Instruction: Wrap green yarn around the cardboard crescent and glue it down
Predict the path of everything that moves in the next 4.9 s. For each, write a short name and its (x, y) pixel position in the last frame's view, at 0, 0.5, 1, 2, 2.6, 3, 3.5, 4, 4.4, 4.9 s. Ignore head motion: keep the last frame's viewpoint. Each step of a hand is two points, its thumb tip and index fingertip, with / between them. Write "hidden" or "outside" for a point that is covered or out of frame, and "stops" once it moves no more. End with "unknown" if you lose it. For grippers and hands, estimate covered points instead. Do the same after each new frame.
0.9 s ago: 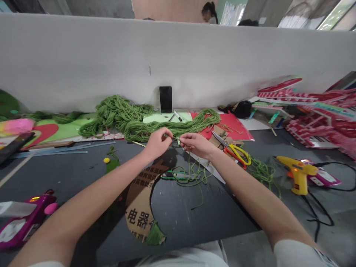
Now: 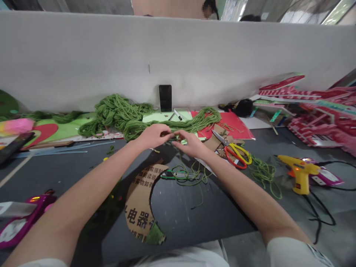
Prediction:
loose green yarn strand: (186, 163) (178, 160) (172, 158) (172, 157) (182, 141) (173, 162) (183, 150) (183, 155) (177, 160) (184, 152)
left hand: (172, 136)/(169, 138) (156, 114)/(143, 123) (159, 132)/(150, 138) (166, 141)/(159, 144) (137, 136)/(138, 131) (167, 161)/(164, 152) (123, 140)/(125, 145) (147, 148)/(142, 141) (173, 158)/(169, 160) (103, 143)/(106, 147)
right hand: (174, 144)/(172, 137) (181, 141)/(179, 132) (165, 149)/(160, 149) (168, 146)/(163, 142) (184, 134)/(182, 135) (165, 147)/(161, 147) (186, 138)/(184, 139) (181, 141)/(177, 141) (172, 149)/(169, 149) (186, 145)/(184, 145)

